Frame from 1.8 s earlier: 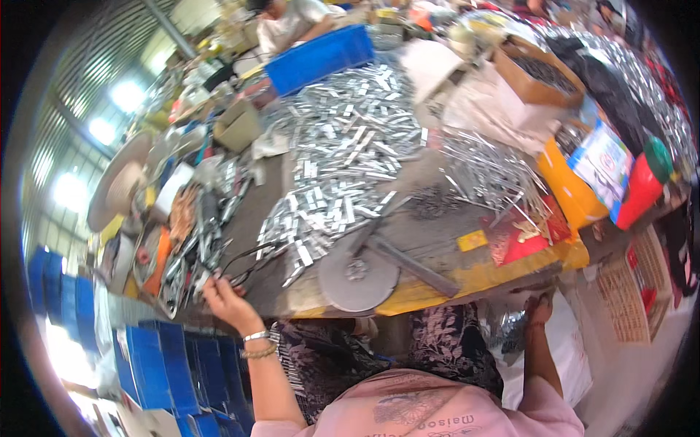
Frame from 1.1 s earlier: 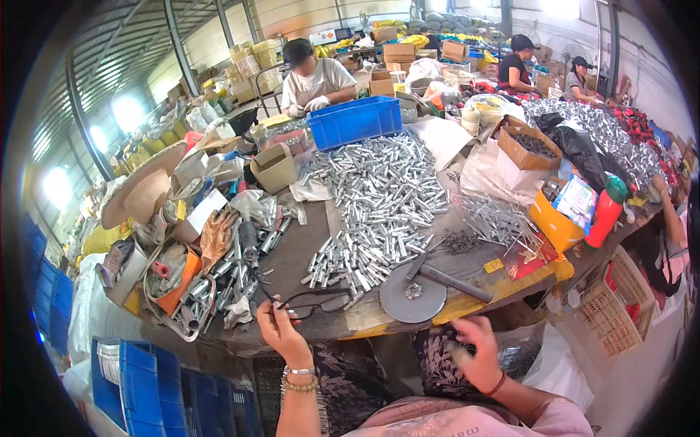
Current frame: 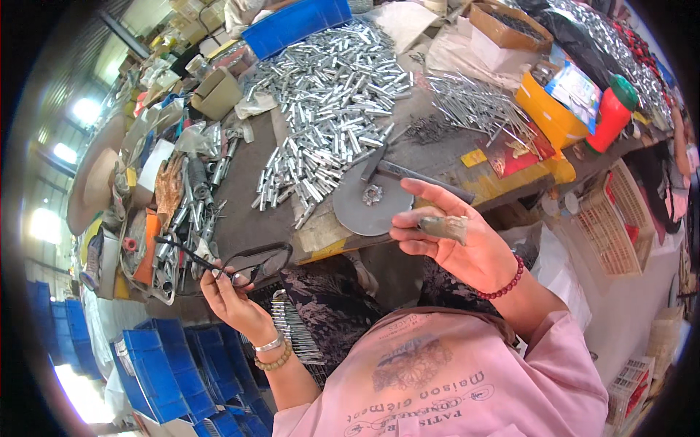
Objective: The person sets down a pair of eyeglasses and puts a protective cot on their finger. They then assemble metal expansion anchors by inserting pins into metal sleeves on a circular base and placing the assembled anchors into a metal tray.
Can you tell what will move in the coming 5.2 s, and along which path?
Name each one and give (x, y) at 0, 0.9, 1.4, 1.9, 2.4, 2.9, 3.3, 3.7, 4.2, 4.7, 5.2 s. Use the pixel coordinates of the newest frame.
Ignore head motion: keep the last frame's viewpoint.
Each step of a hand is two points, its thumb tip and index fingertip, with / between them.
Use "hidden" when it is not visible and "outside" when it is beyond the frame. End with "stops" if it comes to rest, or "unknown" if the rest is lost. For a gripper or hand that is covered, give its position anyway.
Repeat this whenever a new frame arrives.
black-framed eyeglasses: (244, 263) (264, 246) (254, 252) stops
left hand: (216, 274)/(213, 261) (235, 239)/(235, 238) (203, 243)/(211, 240) (346, 242)/(360, 223) (371, 242)/(365, 229) (383, 249)/(371, 230) (378, 245)/(370, 234) (380, 247)/(370, 235) (378, 242)/(375, 231) (357, 250)/(351, 235) (379, 249)/(367, 232)
right hand: (433, 215)/(406, 183) (475, 190)/(459, 173) (465, 206)/(437, 166) (424, 247)/(393, 186) (413, 258)/(389, 193) (413, 259)/(390, 191) (414, 271)/(393, 196) (416, 270)/(393, 198) (414, 260)/(389, 196) (408, 261)/(366, 207) (409, 256)/(378, 205)

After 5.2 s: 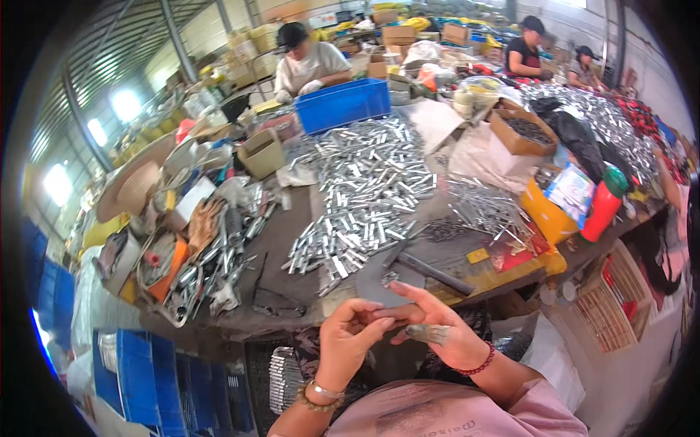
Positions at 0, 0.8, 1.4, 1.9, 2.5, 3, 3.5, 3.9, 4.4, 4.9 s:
left hand: (387, 321)/(378, 306) (382, 322)/(378, 308) (363, 315)/(365, 309) (344, 320)/(340, 312) (348, 313)/(342, 304) (349, 314)/(346, 306) (352, 319)/(351, 311) (355, 322)/(352, 313) (355, 325)/(357, 317) (356, 322)/(357, 317)
right hand: (412, 327)/(391, 285) (410, 327)/(391, 284) (398, 320)/(373, 282) (379, 309)/(342, 290) (381, 294)/(346, 285) (377, 318)/(349, 283) (386, 324)/(355, 286) (387, 329)/(359, 291) (388, 331)/(362, 295) unknown

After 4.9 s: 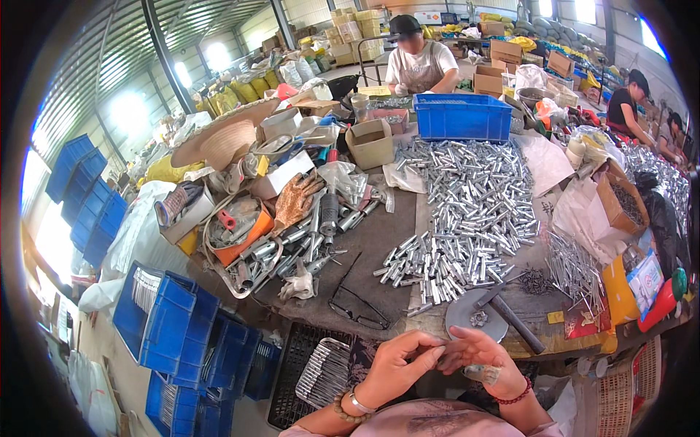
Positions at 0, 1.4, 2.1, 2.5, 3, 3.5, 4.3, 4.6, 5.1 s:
left hand: (437, 351)/(439, 346) (403, 354)/(412, 348) (412, 369)/(419, 360) (412, 377)/(420, 370) (413, 377)/(421, 371) (320, 308)/(327, 306) (344, 281)/(332, 279) (342, 276)/(335, 276) (336, 277)/(331, 276)

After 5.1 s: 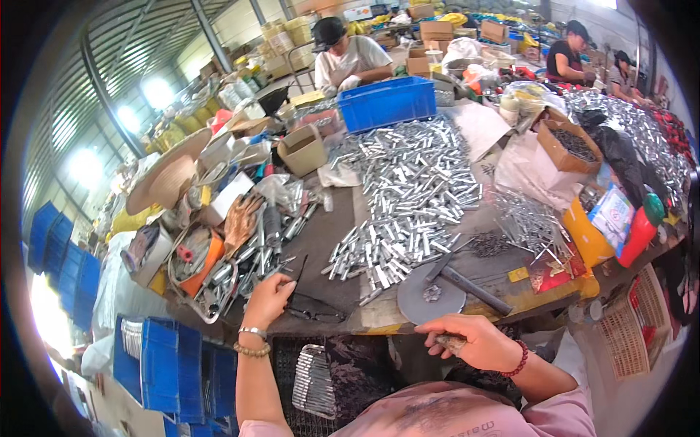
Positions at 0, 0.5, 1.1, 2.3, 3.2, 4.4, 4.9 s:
black-framed eyeglasses: (314, 309) (311, 308) (312, 309) (317, 313) (355, 328) (412, 413) hidden
left hand: (294, 284)/(290, 284) (293, 285)/(290, 284) (298, 296)/(289, 285) (290, 300)/(287, 284) (332, 322)/(330, 297) outside/(228, 432) unknown
right hand: (445, 346)/(420, 329) (440, 342)/(421, 324) (440, 342)/(418, 330) (416, 346)/(401, 327) (393, 361)/(386, 343) (554, 429)/(549, 370) (608, 421)/(617, 401)

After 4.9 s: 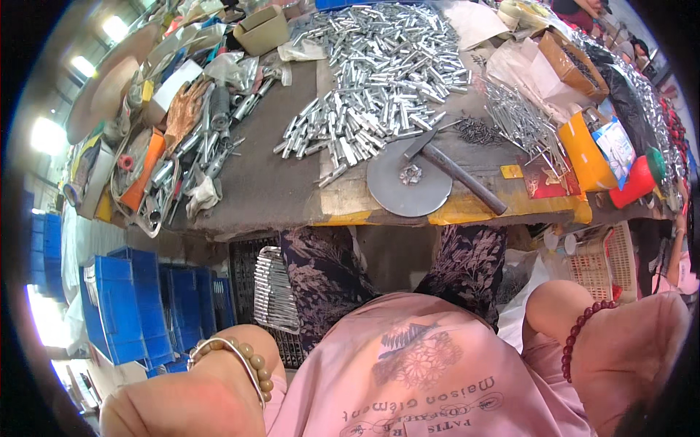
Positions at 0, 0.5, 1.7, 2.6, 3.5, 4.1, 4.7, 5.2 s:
silver metal sleeve: (332, 176) (332, 176) (332, 176) (339, 176) (381, 193) (380, 196) (384, 193) (378, 194)
long thin metal pin: hidden hidden (512, 152) (418, 194) (411, 193) (414, 196) (421, 193) hidden

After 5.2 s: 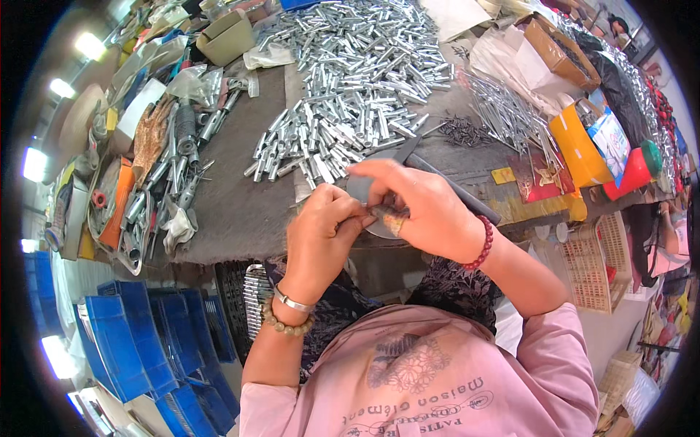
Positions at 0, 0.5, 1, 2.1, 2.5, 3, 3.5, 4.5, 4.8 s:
dark-handled hammer: (440, 178) (440, 178) (440, 178) (422, 159) (444, 182) (425, 195) (407, 214) (506, 195) (506, 195)
long thin metal pin: hidden hidden hidden (401, 206) (405, 201) (410, 195) (415, 189) (408, 212) (396, 208)
right hand: (385, 215)/(356, 175) (396, 211)/(368, 167) (395, 210)/(369, 169) (429, 202)/(417, 169) (450, 199)/(443, 158) (455, 225)/(432, 184) (446, 238)/(410, 211) (437, 209)/(416, 198) (429, 215)/(420, 205)

